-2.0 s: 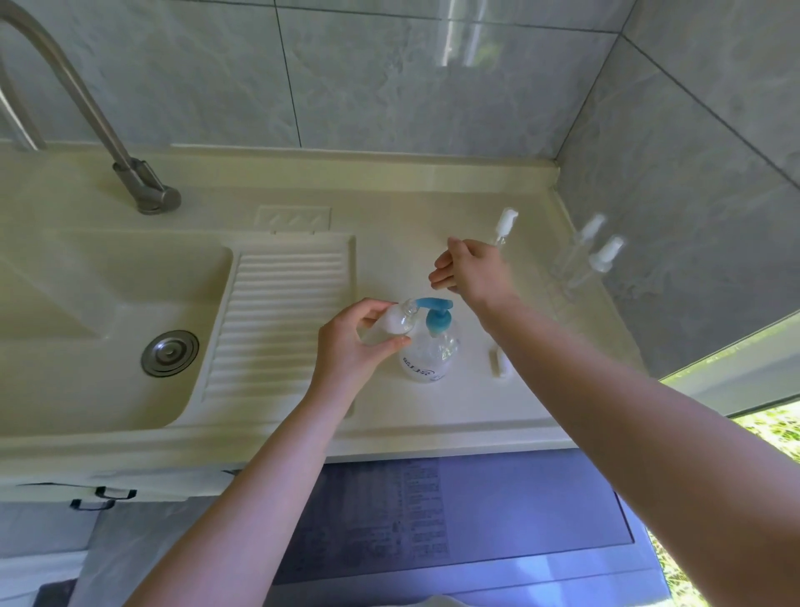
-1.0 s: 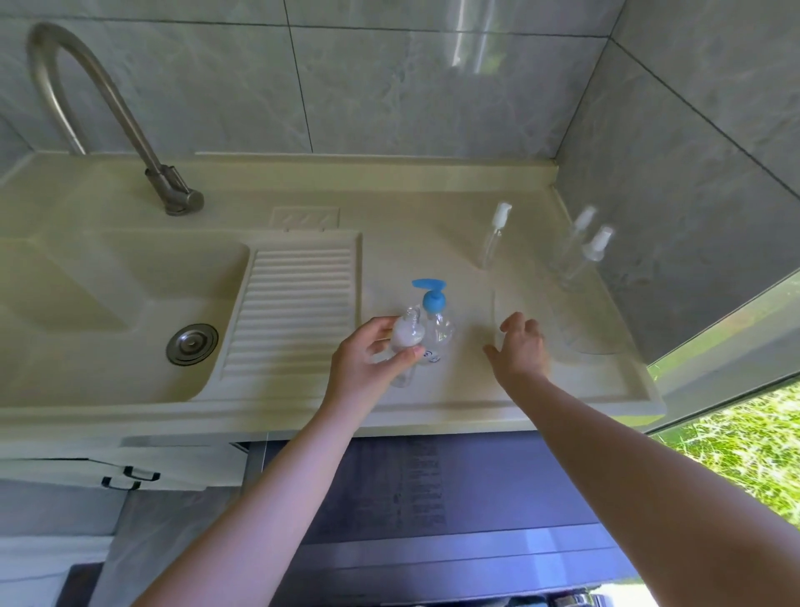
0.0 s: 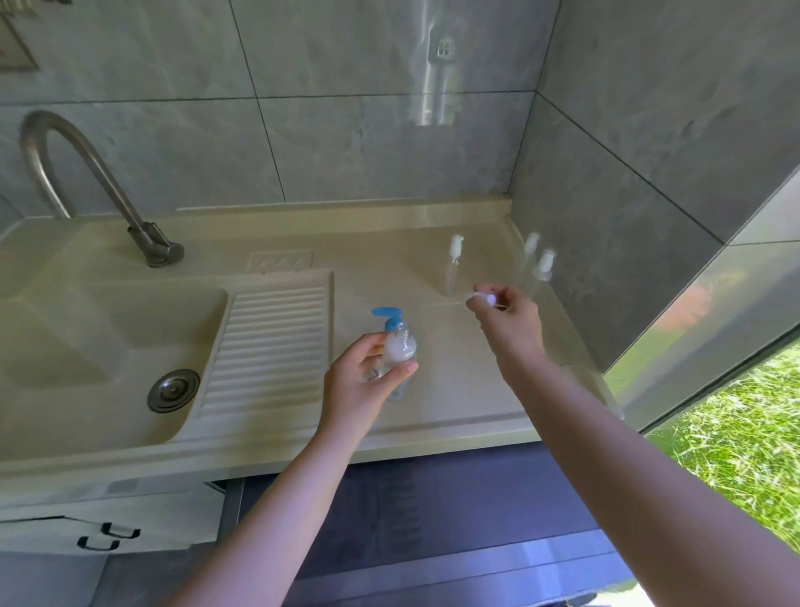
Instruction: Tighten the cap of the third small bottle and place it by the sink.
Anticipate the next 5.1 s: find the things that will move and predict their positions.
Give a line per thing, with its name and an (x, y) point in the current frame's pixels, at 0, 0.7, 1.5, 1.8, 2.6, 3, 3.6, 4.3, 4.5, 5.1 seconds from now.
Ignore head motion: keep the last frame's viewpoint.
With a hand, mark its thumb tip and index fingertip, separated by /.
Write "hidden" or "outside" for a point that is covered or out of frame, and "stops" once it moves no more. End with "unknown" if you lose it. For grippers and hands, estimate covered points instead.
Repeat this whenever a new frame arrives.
small clear plastic bottle: (395, 350) (377, 349) (375, 346) (384, 337) (379, 322) (384, 327) (398, 326) (444, 334) (470, 329) (540, 299)
white pump cap with tube: (485, 300) (462, 260) (454, 259) (403, 298) (407, 291) (412, 297) (429, 296) (493, 299) (505, 287) (567, 270)
left hand: (415, 362)/(401, 338) (399, 359)/(383, 335) (395, 354)/(379, 328) (405, 346)/(390, 315) (409, 329)/(392, 302) (414, 333)/(396, 306) (425, 335)/(409, 306) (469, 349)/(452, 324) (499, 338)/(478, 315) (561, 312)/(545, 286)
right hand: (476, 300)/(476, 289) (452, 249)/(453, 268) (439, 253)/(446, 274) (400, 307)/(395, 284) (376, 245)/(415, 259) (389, 251)/(464, 283) (399, 266)/(401, 247) (455, 291)/(503, 312) (478, 293)/(510, 316) (537, 301)/(544, 295)

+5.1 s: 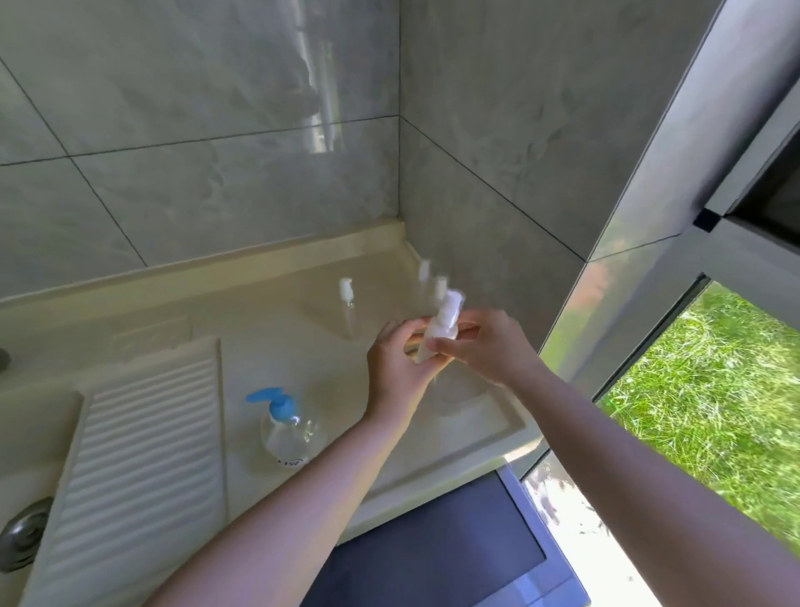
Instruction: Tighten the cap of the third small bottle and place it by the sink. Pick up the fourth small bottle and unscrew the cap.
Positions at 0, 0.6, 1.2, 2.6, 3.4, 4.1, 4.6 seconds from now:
small clear plastic bottle: (432, 340) (449, 335) stops
small clear plastic bottle: (350, 319) (350, 319) (350, 319) (347, 307) (350, 382) (313, 476) (301, 504)
white pump cap with tube: (346, 289) (346, 289) (346, 289) (340, 287) (355, 343) (321, 443) (307, 450)
large clear bottle with blue pump: (291, 436) (291, 436) (291, 436) (288, 431) (291, 408) (296, 414) (296, 414)
left hand: (456, 350)/(435, 324) (424, 355)/(415, 331) (422, 358)/(418, 335) (302, 473)/(271, 409) (321, 433)/(264, 394) (323, 501)/(312, 480) (308, 527)/(283, 527)
right hand: (429, 344)/(435, 336) (446, 321)/(462, 314) (441, 326)/(457, 318) (341, 304)/(329, 277) (344, 361)/(338, 319) (298, 455)/(315, 440) (289, 459)/(318, 477)

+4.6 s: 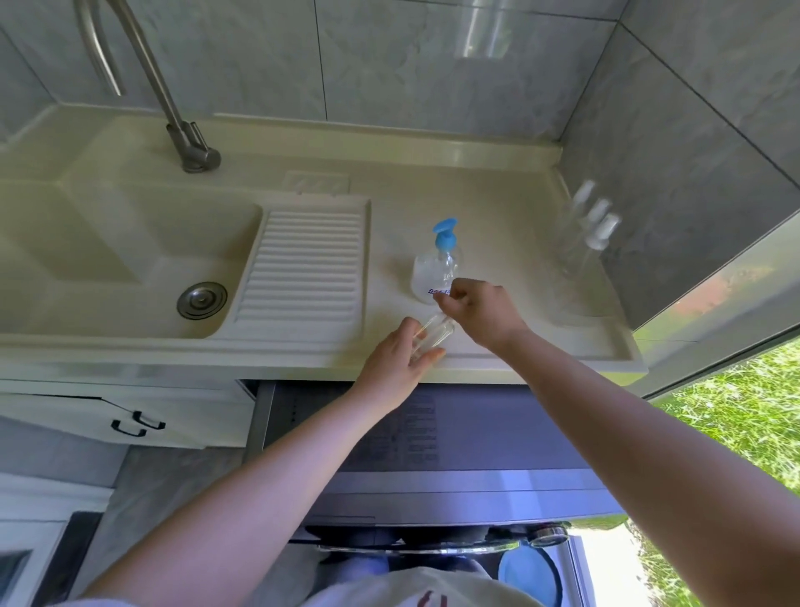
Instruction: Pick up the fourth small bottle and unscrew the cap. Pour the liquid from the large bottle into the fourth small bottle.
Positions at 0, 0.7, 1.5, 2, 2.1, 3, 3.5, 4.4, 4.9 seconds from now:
small clear plastic bottle: (432, 334) (414, 327) (420, 327) (409, 321) (406, 320) (387, 293) (392, 280) (408, 264) (407, 265)
white pump cap with tube: (460, 290) (443, 291) (462, 293) (515, 273) (532, 280) (504, 289) (474, 296) stops
left hand: (441, 347)/(419, 341) (424, 339)/(405, 336) (429, 343)/(415, 331) (423, 331)/(412, 320) (420, 331)/(410, 320) (402, 306)/(395, 291) (406, 292)/(398, 276) (421, 274)/(411, 254) (422, 272)/(412, 250)
right hand: (440, 293)/(462, 314) (432, 301)/(434, 287) (448, 315)/(443, 297) (497, 283)/(496, 271) (517, 278)/(514, 271) (495, 297)/(504, 296) (494, 267)/(501, 256) (426, 209)/(423, 223) (430, 217)/(423, 228)

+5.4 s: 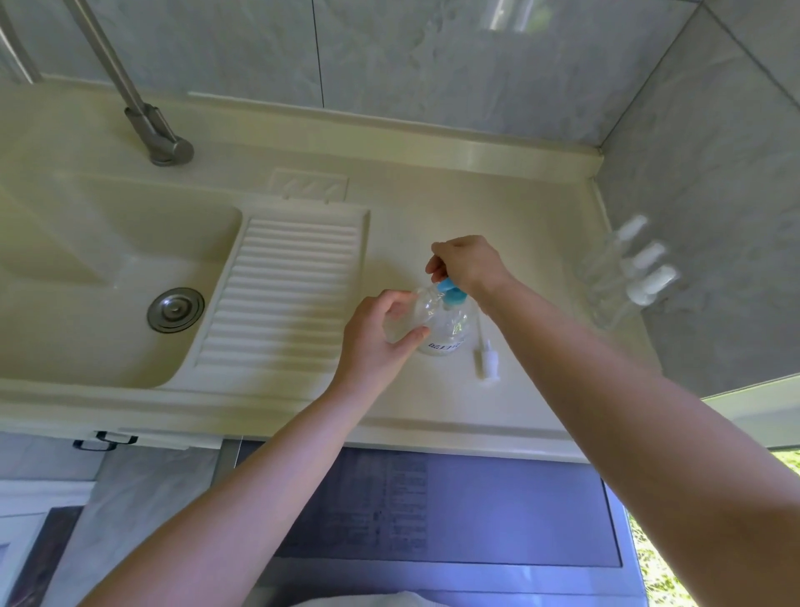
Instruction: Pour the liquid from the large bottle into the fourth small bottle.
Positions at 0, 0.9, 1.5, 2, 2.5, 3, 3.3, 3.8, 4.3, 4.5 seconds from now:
right hand: (440, 250)/(428, 272) (451, 245)/(435, 269) (445, 245)/(430, 269) (448, 244)/(433, 269) stops

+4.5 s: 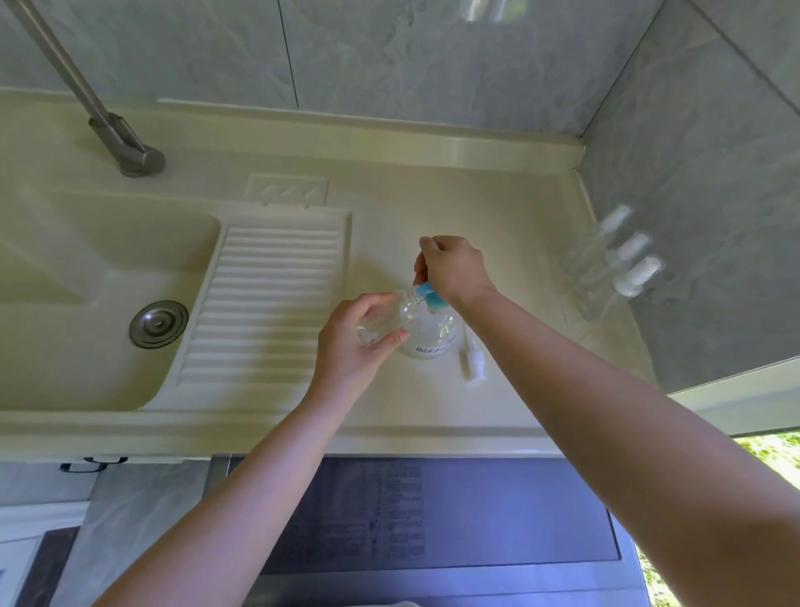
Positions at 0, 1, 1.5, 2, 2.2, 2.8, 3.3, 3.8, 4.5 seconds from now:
left hand: (404, 335)/(395, 301) (403, 337)/(393, 302) (399, 337)/(389, 303) (394, 333)/(383, 298) (387, 336)/(375, 300) (390, 337)/(380, 300) stops

